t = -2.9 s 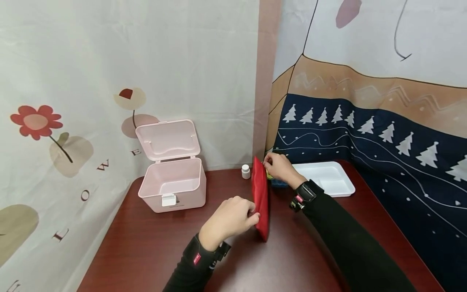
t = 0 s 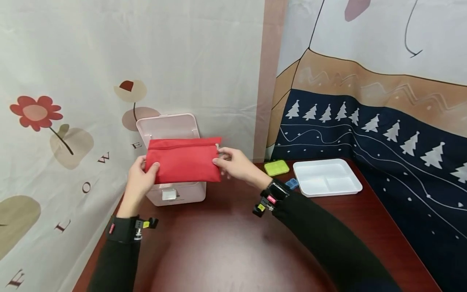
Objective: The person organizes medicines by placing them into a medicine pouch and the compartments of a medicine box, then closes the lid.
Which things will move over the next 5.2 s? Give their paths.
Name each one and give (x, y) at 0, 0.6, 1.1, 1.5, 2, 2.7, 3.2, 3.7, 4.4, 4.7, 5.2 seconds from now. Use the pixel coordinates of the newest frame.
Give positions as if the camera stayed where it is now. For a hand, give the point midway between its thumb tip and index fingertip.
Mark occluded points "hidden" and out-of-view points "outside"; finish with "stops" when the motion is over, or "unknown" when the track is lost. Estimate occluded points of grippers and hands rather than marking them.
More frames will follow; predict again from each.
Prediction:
red zipper pouch: (184, 161) (171, 170) (174, 170) (175, 170) (176, 169) (178, 171) (179, 176) (182, 174) (179, 177) stops
left hand: (154, 160) (139, 163) (161, 164) (167, 168) (170, 171) (171, 177) (179, 180) (185, 172) (228, 188) (266, 205) (305, 203)
right hand: (214, 156) (199, 165) (186, 168) (182, 179) (183, 184) (185, 188) (186, 192) (183, 193) (253, 181) (305, 184) (365, 180)

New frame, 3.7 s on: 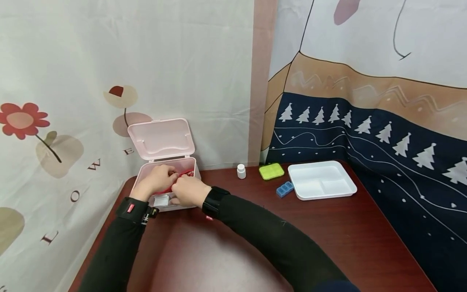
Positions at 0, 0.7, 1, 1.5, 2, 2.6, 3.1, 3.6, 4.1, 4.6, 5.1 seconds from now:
white compartment tray: (322, 179) (322, 179) (322, 179) (322, 179) (321, 180) (322, 176) (294, 178) (257, 199) (249, 213) stops
left hand: (178, 177) (222, 193) (260, 209) (300, 207) (304, 203) (298, 198) (265, 200) (226, 222) (215, 238) (212, 219) (216, 213)
right hand: (176, 199) (246, 185) (300, 187) (360, 182) (359, 188) (359, 183) (330, 185) (291, 209) (284, 225) (289, 208) (289, 187)

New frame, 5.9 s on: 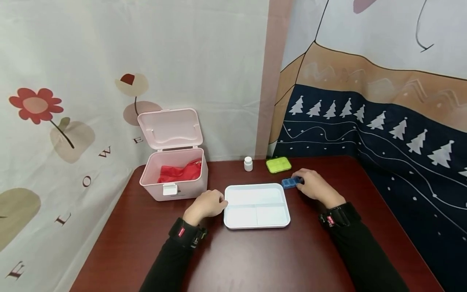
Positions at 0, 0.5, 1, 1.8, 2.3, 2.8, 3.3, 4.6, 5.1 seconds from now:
blue pill organizer: (291, 182) (287, 182) (273, 205) (269, 213) stops
right hand: (297, 182) (292, 184) (279, 205) (274, 212) (275, 198) (294, 185) (298, 173) (285, 168) (286, 173)

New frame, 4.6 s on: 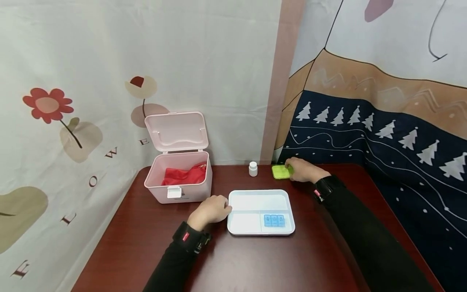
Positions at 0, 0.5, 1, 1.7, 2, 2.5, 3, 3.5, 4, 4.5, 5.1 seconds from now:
green pill case: (282, 171) (285, 174) (283, 173) (269, 195) (268, 198) stops
right hand: (290, 174) (292, 179) (289, 175) (275, 196) (273, 199) (274, 200) (272, 202) (277, 193) (286, 192) stops

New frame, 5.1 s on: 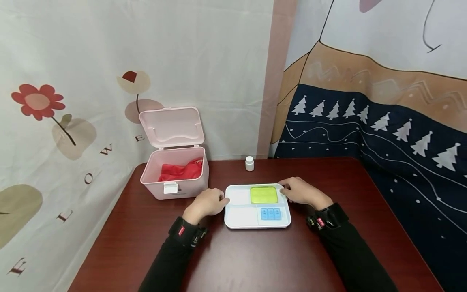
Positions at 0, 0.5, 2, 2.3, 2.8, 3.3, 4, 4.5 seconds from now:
small white pill bottle: (250, 164) (250, 164) (248, 167) (250, 174) (240, 196) (244, 212) stops
left hand: (225, 205) (237, 186) (251, 168) (252, 174) (243, 197) (247, 214) (246, 215) (229, 197)

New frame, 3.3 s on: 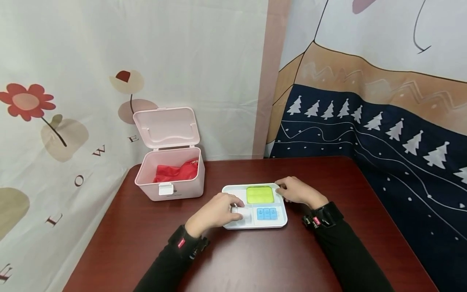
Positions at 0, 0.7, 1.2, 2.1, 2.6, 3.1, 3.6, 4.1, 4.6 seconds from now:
white compartment tray: (254, 206) (254, 206) (254, 206) (255, 207) (255, 205) (250, 191) (233, 177) (203, 166) (179, 163)
blue pill organizer: (267, 213) (267, 213) (267, 213) (267, 213) (268, 211) (264, 198) (247, 185) (216, 171) (192, 168)
green pill case: (260, 195) (260, 195) (260, 195) (260, 195) (261, 193) (256, 179) (241, 164) (212, 154) (190, 152)
small white pill bottle: (241, 213) (241, 215) (241, 212) (241, 212) (241, 210) (236, 198) (217, 182) (189, 172) (167, 169)
left hand: (244, 214) (243, 216) (225, 198) (222, 208) (222, 207) (216, 193) (198, 173) (170, 166) (146, 160)
right hand: (276, 189) (276, 190) (276, 189) (286, 207) (286, 204) (285, 190) (268, 176) (235, 164) (208, 164)

